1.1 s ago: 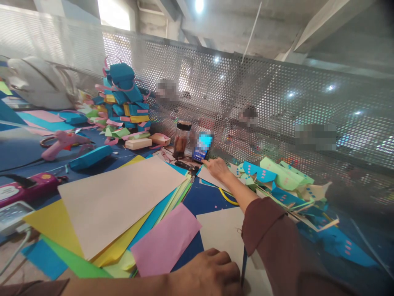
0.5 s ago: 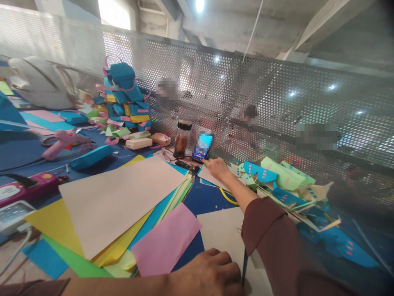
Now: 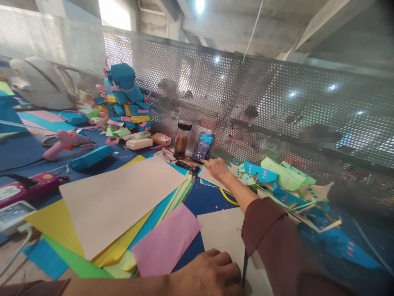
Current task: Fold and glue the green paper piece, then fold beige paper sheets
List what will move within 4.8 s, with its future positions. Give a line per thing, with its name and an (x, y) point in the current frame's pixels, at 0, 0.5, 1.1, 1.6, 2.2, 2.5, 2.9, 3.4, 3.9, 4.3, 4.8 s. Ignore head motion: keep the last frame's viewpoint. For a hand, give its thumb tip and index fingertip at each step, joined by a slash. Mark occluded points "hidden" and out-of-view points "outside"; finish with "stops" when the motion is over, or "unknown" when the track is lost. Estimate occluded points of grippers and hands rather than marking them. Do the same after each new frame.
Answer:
black smartphone: (203, 147) (203, 147) (203, 147) (203, 148) (202, 148) (202, 149) (202, 149) (219, 159) (228, 198) (233, 208) (223, 206)
left hand: outside/(235, 292) outside/(235, 292) outside/(234, 292) outside/(234, 291) outside/(232, 288) outside/(232, 289) outside/(233, 289) (198, 169)/(199, 165) (215, 191)/(228, 196) (220, 201)/(231, 207) (212, 199)/(224, 204)
right hand: (209, 165)/(202, 161) (209, 165)/(202, 161) (208, 161)/(205, 159) (211, 147)/(208, 147) (210, 145)/(205, 146) (210, 144)/(205, 146) (210, 143)/(206, 146) (231, 151)/(231, 154) (248, 188)/(240, 191) (255, 202)/(242, 202) (233, 219)/(224, 207)

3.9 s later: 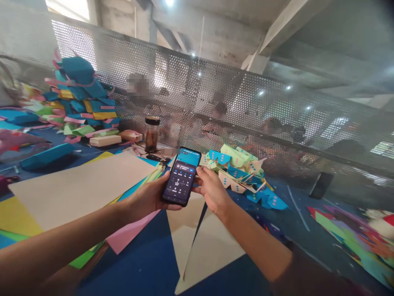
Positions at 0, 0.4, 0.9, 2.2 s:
black smartphone: (182, 176) (188, 184) (181, 183) (182, 185)
left hand: (172, 172)/(186, 176) (178, 180)/(190, 185) (172, 180)/(185, 184) (173, 181)/(185, 187)
right hand: (195, 165)/(194, 170) (202, 175)/(196, 178) (186, 190)/(182, 185) (178, 205)/(180, 190)

